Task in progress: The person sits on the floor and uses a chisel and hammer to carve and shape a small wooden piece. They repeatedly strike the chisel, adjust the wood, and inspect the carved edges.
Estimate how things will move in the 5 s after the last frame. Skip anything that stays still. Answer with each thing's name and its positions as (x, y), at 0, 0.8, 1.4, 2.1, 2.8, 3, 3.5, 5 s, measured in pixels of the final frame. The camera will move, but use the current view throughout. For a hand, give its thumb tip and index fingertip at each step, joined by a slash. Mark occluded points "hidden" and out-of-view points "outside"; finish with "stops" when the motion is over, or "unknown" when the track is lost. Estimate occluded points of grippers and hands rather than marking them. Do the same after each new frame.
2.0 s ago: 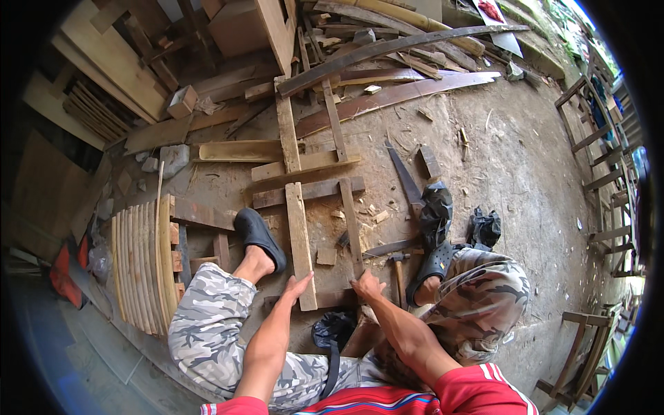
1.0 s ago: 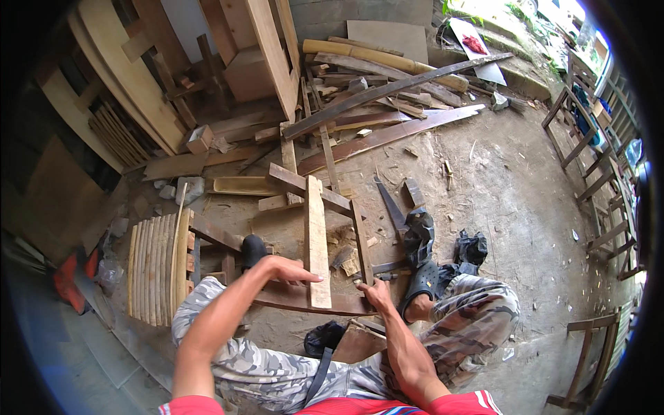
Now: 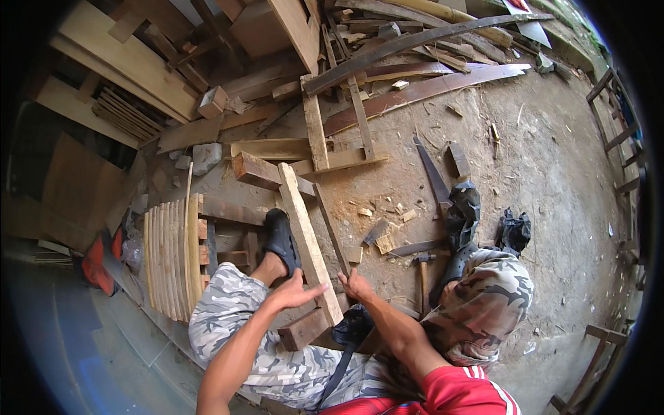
wooden frame with dark brown posts: (309, 244) (318, 236) (314, 241) (323, 230) (329, 229) (327, 225) (325, 225) (320, 221)
left hand: (327, 287)/(294, 270) (335, 239)/(310, 238) (328, 241)/(305, 239) (335, 229)/(310, 231) (328, 219)/(316, 226) (326, 219)/(314, 227) (324, 219)/(311, 228) (322, 166)/(281, 170)
right hand: (338, 275)/(352, 275) (342, 274)/(351, 270) (340, 271)/(350, 265) (346, 267)/(348, 251) (359, 264)/(347, 267) (359, 266)/(349, 269) (355, 270)/(349, 270) (325, 284)/(346, 250)

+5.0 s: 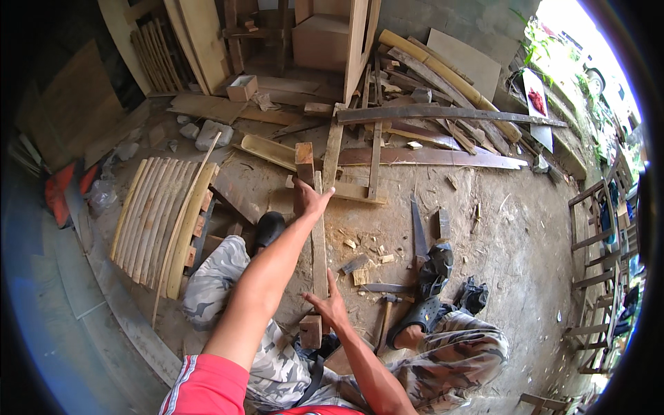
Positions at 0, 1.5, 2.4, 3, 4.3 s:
wooden frame with dark brown posts: (316, 237) (328, 240) (314, 244) (311, 246) (239, 238)
left hand: (335, 189)/(294, 177) (326, 236)/(329, 243) (332, 252)/(314, 251) (263, 285)/(279, 282) (204, 299)/(195, 292)
right hand: (305, 296)/(331, 270) (322, 281)/(335, 267) (319, 293)/(325, 284) (308, 271)/(312, 273) (229, 264)/(250, 265)

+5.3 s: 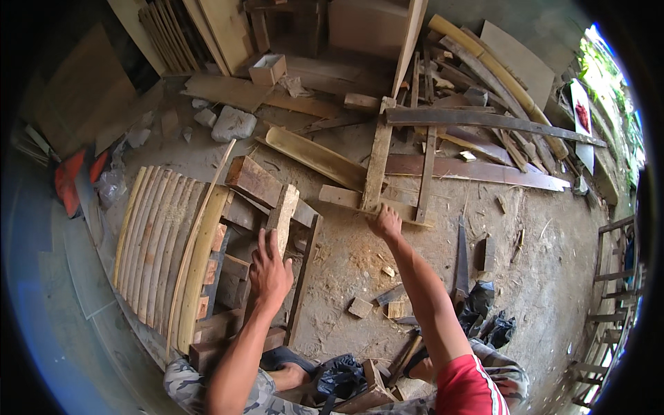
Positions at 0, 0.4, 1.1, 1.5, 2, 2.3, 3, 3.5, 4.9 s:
wooden frame with dark brown posts: (272, 254) (273, 247) (276, 245) (273, 252) (265, 270) stops
wooden frame with pale posts: (396, 161) (398, 155) (419, 191) (409, 221) (392, 277) (396, 307) (396, 285) (388, 315) (398, 373)
long dark narrow plank: (503, 121) (503, 121) (518, 138) (519, 168) stops
left hand: (289, 262)/(271, 231) (293, 266)/(272, 231) (293, 257)/(274, 225) (291, 245)/(271, 219) (298, 334)/(331, 313) (339, 368)/(362, 337) (327, 340)/(322, 325) (376, 393)/(331, 356) (411, 353)/(402, 278)
right hand: (366, 217)/(384, 207) (364, 190)/(385, 190) (411, 228)/(419, 230) (396, 270)/(390, 258) (367, 314)/(367, 301) (368, 320)/(363, 312) (376, 311)/(378, 305) (356, 309)/(360, 305) (396, 360)/(406, 321)

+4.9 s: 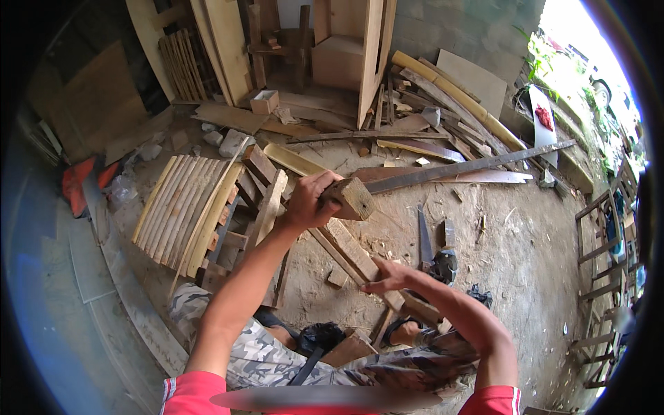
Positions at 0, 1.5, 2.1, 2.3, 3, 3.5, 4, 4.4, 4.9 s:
wooden frame with dark brown posts: (265, 216) (265, 216) (265, 216) (265, 216) (287, 234) (290, 234) (294, 233) (304, 236) (300, 234)
wooden frame with pale posts: (351, 251) (282, 234) (279, 231) (277, 230) (304, 233) (309, 231) stops
left hand: (345, 203)/(341, 179) (240, 304)/(252, 291) (231, 300)/(242, 285) (224, 299)/(235, 287) (255, 299)/(244, 295) (283, 305)/(263, 286) (301, 307)/(283, 289) (265, 277)/(293, 273) (312, 253)/(316, 262)
right hand: (363, 290)/(372, 268) (275, 241)/(291, 253) (255, 257)/(283, 251) (253, 257)/(280, 251) (282, 264)/(295, 256) (291, 264)/(301, 258) (299, 264)/(318, 252) (309, 262)/(321, 250) (311, 264)/(323, 256)

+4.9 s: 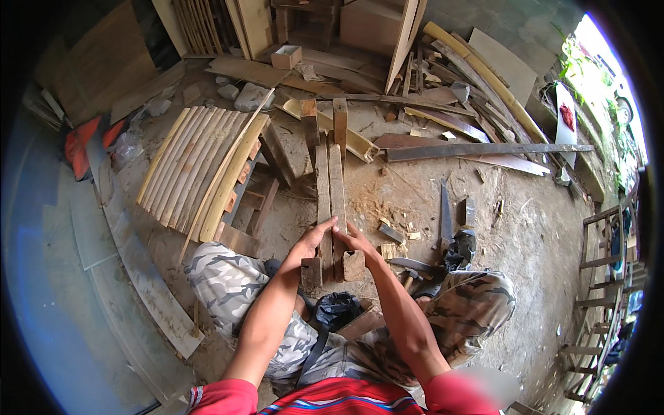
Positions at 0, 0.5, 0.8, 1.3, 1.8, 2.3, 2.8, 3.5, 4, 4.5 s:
handsaw with wooden handle: (445, 216) (445, 216) (445, 216) (445, 216) (446, 220) (434, 212) (381, 192) (333, 230) (339, 231) (339, 232)
right hand: (334, 231)/(344, 222) (339, 239)/(350, 226) (336, 241)/(348, 224) (383, 249)/(392, 249) (428, 265)/(439, 260) (415, 236)/(418, 243) (396, 243)/(380, 259) (339, 296)/(336, 300) (346, 287)/(335, 291) (338, 308)/(350, 295)

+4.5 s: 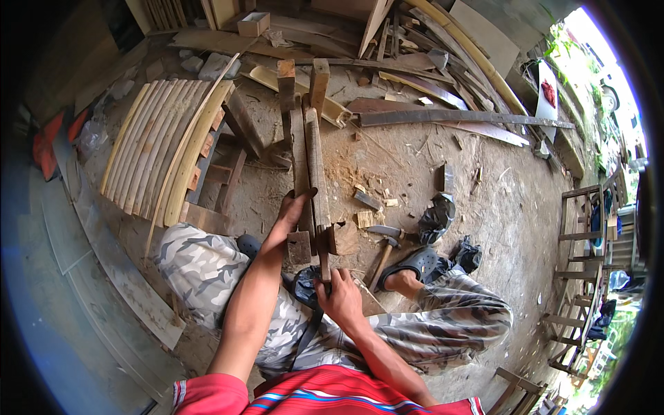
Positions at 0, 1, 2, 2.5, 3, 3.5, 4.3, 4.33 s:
wooden frame with dark brown posts: (299, 164) (300, 164) (285, 171) (284, 171) (288, 172) stops
handsaw with wooden handle: (314, 202) (314, 191) (318, 186) (331, 186) (317, 192) (307, 191) (302, 195) (302, 194)
left hand: (311, 192)/(312, 193) (310, 187)/(314, 190) (289, 184)/(305, 189) stops
right hand: (318, 284)/(330, 268) (318, 256)/(326, 256) (299, 249)/(303, 230) (306, 258)/(306, 230) (315, 271)/(314, 245) (307, 262)/(312, 240) stops

